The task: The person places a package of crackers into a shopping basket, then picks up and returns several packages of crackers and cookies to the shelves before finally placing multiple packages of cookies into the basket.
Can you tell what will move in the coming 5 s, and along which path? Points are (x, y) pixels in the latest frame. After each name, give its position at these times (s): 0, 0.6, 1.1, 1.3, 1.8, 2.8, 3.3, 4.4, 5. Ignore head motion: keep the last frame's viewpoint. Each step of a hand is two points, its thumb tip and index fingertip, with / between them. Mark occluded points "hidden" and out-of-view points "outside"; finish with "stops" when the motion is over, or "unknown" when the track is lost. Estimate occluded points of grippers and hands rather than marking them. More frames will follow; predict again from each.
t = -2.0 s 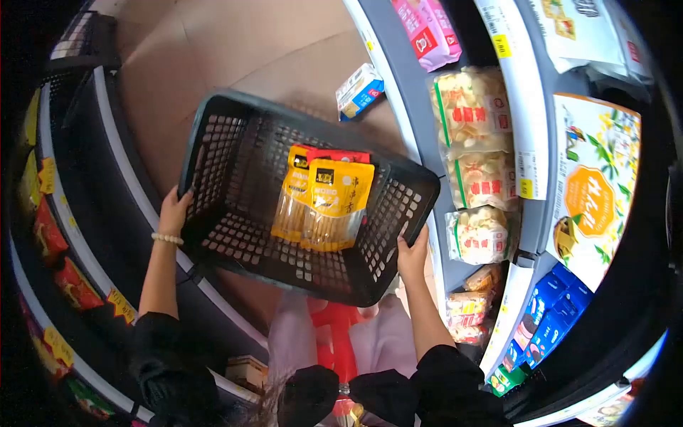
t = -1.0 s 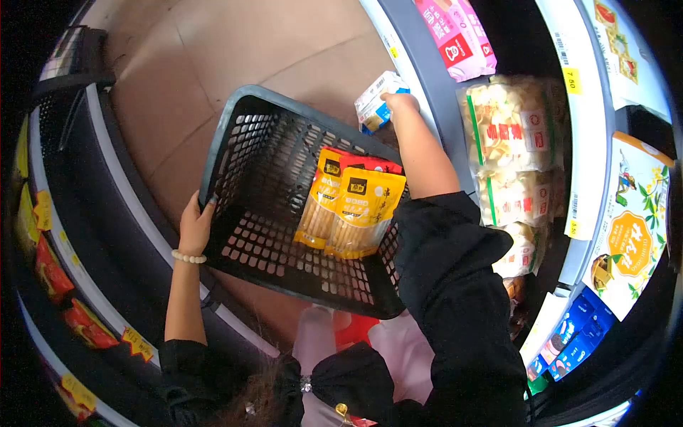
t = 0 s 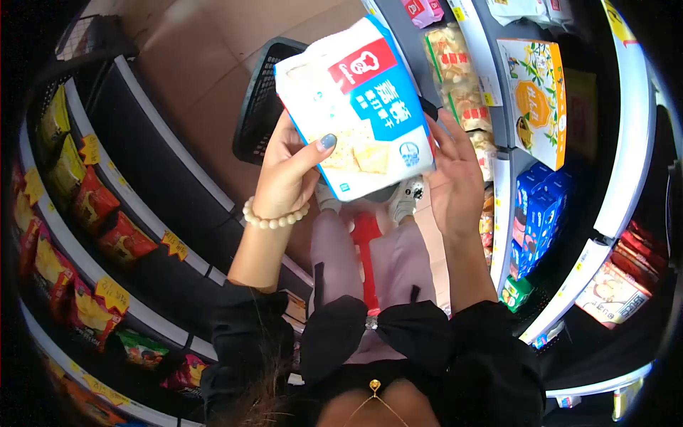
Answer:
black shopping basket: (267, 107) (338, 117) (334, 119) (333, 121) (336, 134) (373, 398) (374, 395) (395, 384) (428, 374)
blue and white cracker pack: (355, 109) (336, 128) (291, 117) (378, 304) stops
left hand: (333, 141)/(319, 94) (265, 111)/(241, 97) (252, 108)/(248, 102) (250, 107)/(246, 104) (246, 123)/(239, 119) unknown
right hand: (446, 157)/(445, 112) (352, 125)/(358, 116) (303, 108)/(312, 101) (326, 115)/(332, 98) (411, 164)/(412, 162) outside/(411, 425) (360, 417)/(361, 414) (319, 380)/(321, 368) (390, 414)/(397, 404)

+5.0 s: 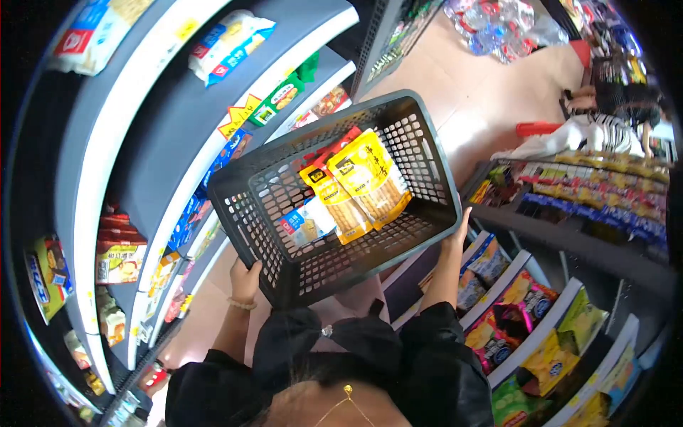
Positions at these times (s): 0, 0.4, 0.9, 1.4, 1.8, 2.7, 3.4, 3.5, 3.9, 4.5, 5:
black shopping basket: (336, 201) (332, 187) stops
blue and white cracker pack: (306, 223) (306, 223) (319, 217) (312, 218) (257, 211) (88, 25) hidden hidden hidden hidden hidden
blue and white cracker pack: (229, 47) (229, 47) (229, 47) (229, 47) (229, 47) (229, 47) (227, 61) (227, 62) (227, 61) (95, 31) hidden
left hand: (258, 263)/(256, 252) (270, 259)/(262, 259) (283, 261)/(258, 251) (260, 288)/(244, 276) (231, 270)/(224, 240) (90, 73)/(71, 76) (280, 225)/(257, 214) (306, 247)/(293, 235) (264, 229)/(252, 215) (61, 123)/(73, 93) unknown
right hand: (468, 206)/(448, 195) (439, 151)/(433, 149) (317, 219)/(302, 191) (318, 231)/(285, 208) (273, 257)/(182, 216) outside (238, 32)/(262, 14) (232, 39)/(247, 27) (233, 36)/(244, 29) outside unknown

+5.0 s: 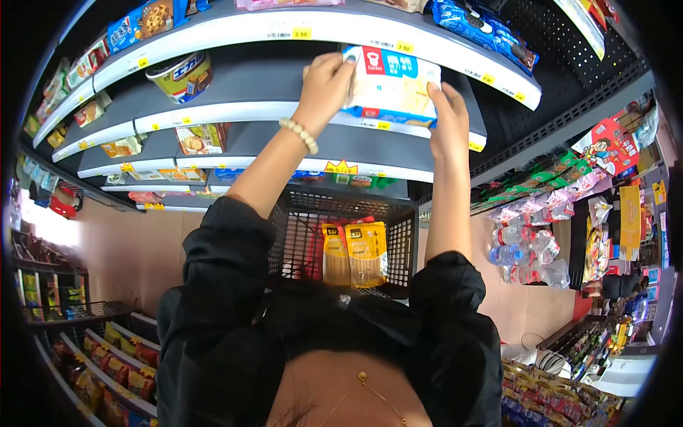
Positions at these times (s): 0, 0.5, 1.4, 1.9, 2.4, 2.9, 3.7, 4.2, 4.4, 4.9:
yellow biscuit stick pouch: (367, 254) (367, 254) (365, 248) (364, 253) (356, 242) (381, 165) (386, 144) stops
red biscuit stick pouch: (356, 221) (356, 221) (356, 221) (356, 221) (356, 221) (356, 221) (356, 221) (360, 245) stops
left hand: (351, 64)/(348, 62) (357, 79)/(348, 48) (331, 247)/(324, 242) (321, 260)/(320, 257) (339, 256)/(336, 254) (363, 191)/(363, 184) (360, 208)/(352, 194) (325, 256)/(320, 252) (321, 256)/(316, 251) (323, 266)/(322, 258)
right hand: (435, 85)/(436, 85) (441, 56)/(433, 65) (371, 243)/(380, 233) (372, 258)/(377, 253) (375, 245)/(379, 248) (404, 166)/(400, 161) (400, 132)/(407, 122) (365, 251)/(375, 237) (367, 251)/(378, 237) (374, 242)/(377, 244)

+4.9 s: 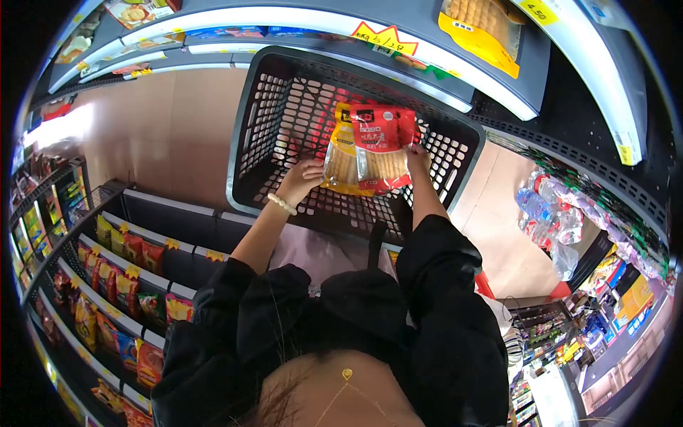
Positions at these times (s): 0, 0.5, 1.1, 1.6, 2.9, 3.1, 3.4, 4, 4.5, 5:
yellow biscuit stick pouch: (340, 153) (340, 153) (340, 153) (359, 152) (357, 149) (395, 113) (435, 14) outside stops
red biscuit stick pouch: (382, 147) (374, 136) (389, 9) (399, 3) outside stops
red biscuit stick pouch: hidden hidden hidden hidden hidden (282, 378) (282, 378) (282, 378) (359, 144) (357, 148)
left hand: (320, 180)/(322, 165) (321, 169)/(318, 149) outside outside (313, 168)/(313, 140) (332, 158)/(344, 128) outside outside (305, 181)/(309, 173) (304, 179)/(305, 165)
right hand: (405, 148)/(408, 152) (398, 156)/(397, 156) (480, 59)/(484, 42) (382, 169)/(390, 161) (377, 178)/(375, 159) (434, 149)/(432, 124) (480, 44)/(487, 25) (456, 26)/(475, 16) (369, 162)/(392, 158) (365, 161)/(371, 159)

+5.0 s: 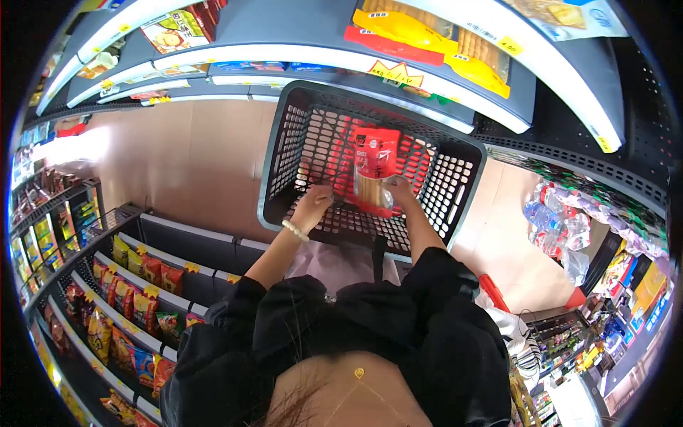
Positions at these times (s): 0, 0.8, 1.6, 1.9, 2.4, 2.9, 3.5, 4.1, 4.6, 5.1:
red biscuit stick pouch: (376, 171) (520, 107) (481, 58) stops
almond cookie box: (176, 31) (176, 31) (176, 31) (176, 31) (176, 31) (176, 31) (171, 35) (134, 116) (220, 188) (355, 175)
left hand: (331, 200)/(330, 188) (485, 74)/(481, 61) (286, 199)/(283, 183) (262, 201)/(265, 189) (160, 210)/(165, 200) (131, 122)/(121, 108) (137, 51)/(139, 34) (115, 122)/(119, 97) (187, 177)/(203, 145) (334, 166)/(335, 153)
right hand: (381, 183)/(387, 182) (524, 120)/(530, 99) (514, 103)/(526, 103) (385, 182)/(389, 173) (249, 176)/(250, 168) (181, 72)/(197, 36) (188, 34)/(194, 17) (144, 129)/(154, 107) (252, 220)/(267, 213) (378, 181)/(381, 178)

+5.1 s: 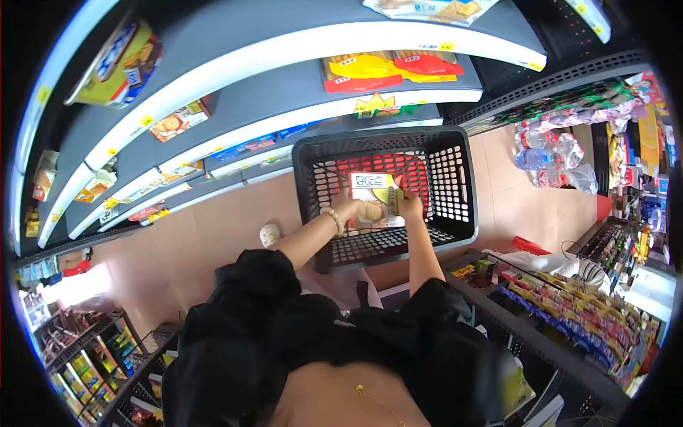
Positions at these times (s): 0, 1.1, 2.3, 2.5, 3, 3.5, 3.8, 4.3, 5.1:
almond cookie box: (377, 200) (352, 190) (352, 190) hidden hidden hidden hidden hidden hidden
almond cookie box: (179, 121) (179, 121) (197, 150) (257, 185) (373, 194) (360, 185) (349, 189) stops
almond cookie box: hidden hidden (181, 116) (181, 116) (181, 116) (181, 116) (181, 116) (188, 117) (200, 143)
left hand: (357, 200)/(352, 191) (267, 204)/(272, 193) (158, 226)/(153, 207) (214, 223)/(208, 193) (366, 200)/(356, 196) (345, 189)/(346, 187) (266, 192)/(271, 183) (159, 234)/(164, 226) (147, 194)/(150, 181)
right hand: (397, 195)/(398, 192) (353, 194)/(358, 183) (217, 144)/(226, 149) (293, 185)/(301, 193) (394, 191)/(398, 192) (380, 192)/(392, 184) (353, 177)/(362, 164) (189, 101)/(197, 91) (212, 159)/(217, 163)

